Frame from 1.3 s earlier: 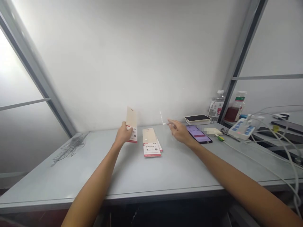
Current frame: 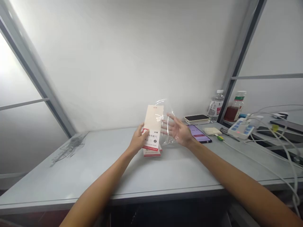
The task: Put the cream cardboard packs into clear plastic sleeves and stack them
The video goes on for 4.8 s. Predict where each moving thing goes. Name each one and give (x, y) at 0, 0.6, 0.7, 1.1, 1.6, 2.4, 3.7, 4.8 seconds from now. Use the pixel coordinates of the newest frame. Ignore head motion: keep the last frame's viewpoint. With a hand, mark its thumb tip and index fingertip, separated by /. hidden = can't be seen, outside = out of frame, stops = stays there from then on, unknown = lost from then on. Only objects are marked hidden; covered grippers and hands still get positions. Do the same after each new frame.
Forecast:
cream cardboard pack with red label: (153, 127) (150, 127) (150, 126) (150, 123) (151, 123) (158, 130) (155, 134) (150, 142)
clear plastic sleeve: (165, 123) (163, 131) (163, 130) (162, 123) (160, 124) (158, 128) (155, 132) (150, 142)
left hand: (150, 130)/(148, 123) (147, 128)/(144, 121) (147, 127)/(144, 121) (147, 126)/(143, 119) (147, 127)/(144, 121) (153, 134)/(149, 134) (153, 132)/(153, 138) (143, 136)/(136, 143)
right hand: (175, 117)/(167, 113) (165, 125)/(159, 119) (164, 126)/(159, 119) (165, 126)/(161, 118) (161, 128)/(158, 121) (159, 135)/(155, 136) (157, 141)/(153, 142) (159, 141)/(165, 146)

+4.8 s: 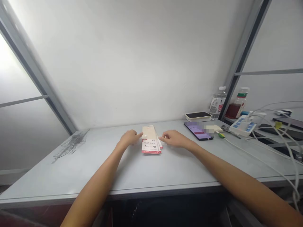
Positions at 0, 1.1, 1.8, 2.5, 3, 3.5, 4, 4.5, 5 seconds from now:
cream cardboard pack with red label: (150, 139) (159, 130) (160, 136) (159, 134) (157, 130) (159, 124) (143, 126) (129, 139) (128, 137)
cream cardboard pack with red label: (147, 146) (147, 146) (147, 146) (147, 146) (147, 146) (147, 146) (147, 146) (147, 146) (148, 136)
clear plastic sleeve: (150, 139) (159, 130) (160, 136) (159, 134) (158, 129) (160, 122) (169, 126) (175, 136) (174, 139)
clear plastic sleeve: hidden hidden hidden hidden hidden hidden (152, 143) (152, 143) (148, 137)
left hand: (144, 134)/(137, 140) (154, 134)/(155, 129) unknown
right hand: (160, 138)/(166, 143) (158, 130)/(156, 132) (159, 135)/(155, 138) (159, 135)/(155, 138) (160, 133)/(159, 138) (162, 127)/(159, 124) (169, 121)/(169, 124) (173, 131)/(176, 129) (163, 128)/(165, 131)

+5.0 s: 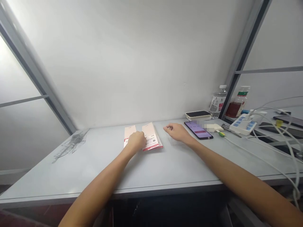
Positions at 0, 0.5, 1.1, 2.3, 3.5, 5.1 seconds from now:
cream cardboard pack with red label: (150, 136) (160, 131) (160, 135) (156, 127) (128, 137) (128, 137)
cream cardboard pack with red label: (162, 144) (162, 144) (162, 144) hidden (152, 138) (158, 131)
clear plastic sleeve: (150, 136) (160, 131) (159, 135) (158, 126) hidden hidden
clear plastic sleeve: hidden hidden hidden hidden (152, 138) (158, 131)
left hand: (144, 138)/(143, 143) (155, 134)/(156, 132) (154, 137)/(156, 139) (149, 125)/(149, 129) (147, 141)/(147, 143) (155, 133)/(157, 132)
right hand: (165, 127)/(166, 130) (158, 135)/(157, 136) (161, 139)/(161, 142) (162, 125)/(161, 127) (162, 130)/(162, 129) (160, 136)/(158, 139)

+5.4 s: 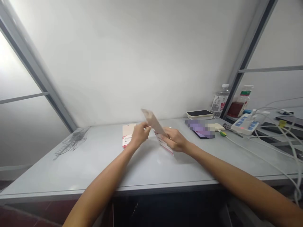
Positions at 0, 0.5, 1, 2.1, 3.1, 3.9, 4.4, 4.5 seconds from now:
cream cardboard pack with red label: (158, 129) (161, 126) (160, 127) hidden (132, 136) (133, 136) (159, 129) (161, 133)
clear plastic sleeve: (158, 129) (161, 125) (160, 125) (178, 132) (179, 133) (179, 133) (171, 128) (171, 126)
left hand: (148, 128)/(151, 127) (154, 129)/(153, 125) (156, 132)/(158, 128) unknown
right hand: (162, 136)/(166, 142) (161, 127)/(158, 124) (161, 128)/(159, 123) (176, 128)/(178, 128) (173, 130)/(182, 133) (175, 122)/(179, 125) (171, 120)/(173, 124) (171, 120)/(173, 124)

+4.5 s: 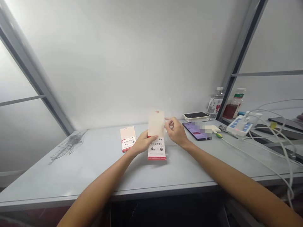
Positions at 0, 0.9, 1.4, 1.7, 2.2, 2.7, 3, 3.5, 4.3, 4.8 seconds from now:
cream cardboard pack with red label: (156, 135) (145, 124) (147, 124) (149, 124) (149, 125) (147, 131) (147, 132) (147, 134) (147, 135) (155, 133)
clear plastic sleeve: (166, 128) (164, 121) (165, 125) (166, 122) (166, 121) (163, 128) (164, 129) (163, 135) (155, 136) (155, 133)
left hand: (158, 136)/(157, 137) (147, 127)/(147, 127) (149, 128)/(149, 126) (149, 127)/(151, 129) (144, 124)/(147, 132) (143, 122)/(146, 123) (143, 122)/(145, 127) (144, 124)/(147, 124) (143, 123)/(146, 126) (151, 133)/(145, 134)
right hand: (166, 123)/(168, 126) (169, 119)/(172, 124) (169, 119)/(162, 116) (171, 119)/(164, 113) (171, 119)/(164, 112) (165, 124)/(161, 116) (165, 123)/(162, 115) (165, 122)/(159, 119) (155, 132)/(156, 138) (156, 133)/(153, 135)

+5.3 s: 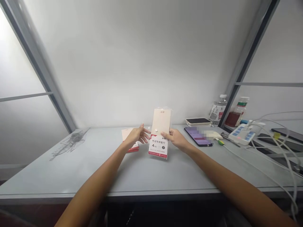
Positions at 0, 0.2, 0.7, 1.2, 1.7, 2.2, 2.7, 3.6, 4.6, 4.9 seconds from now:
cream cardboard pack with red label: (127, 136) (127, 136) (127, 136) (127, 136) (127, 136) (127, 136) (127, 136) (126, 140) (153, 134) (151, 131)
cream cardboard pack with red label: (160, 134) (158, 134) (157, 138) (158, 139) (157, 138) (150, 141) (152, 143) stops
clear plastic sleeve: hidden hidden hidden hidden hidden hidden hidden (178, 139) (166, 133) (167, 135)
clear plastic sleeve: (160, 134) (159, 134) (157, 138) (158, 139) (158, 138) (150, 141) (152, 143) (152, 143) hidden hidden
left hand: (146, 126)/(151, 134) (152, 132)/(153, 139) (155, 135)/(156, 140) (155, 138)/(154, 141) (156, 136)/(155, 140) (149, 136)/(143, 138) (149, 136)/(141, 143) (131, 144)/(121, 141) (153, 133)/(153, 137) (150, 132)/(150, 135)
right hand: (161, 133)/(158, 132) (160, 134)/(157, 134) (159, 139)/(154, 137) (159, 140)/(156, 138) (159, 139)/(156, 138) (159, 140)/(159, 135) (163, 138)/(164, 140) (177, 137)/(182, 137) (164, 130)/(169, 135) (166, 130)/(170, 134)

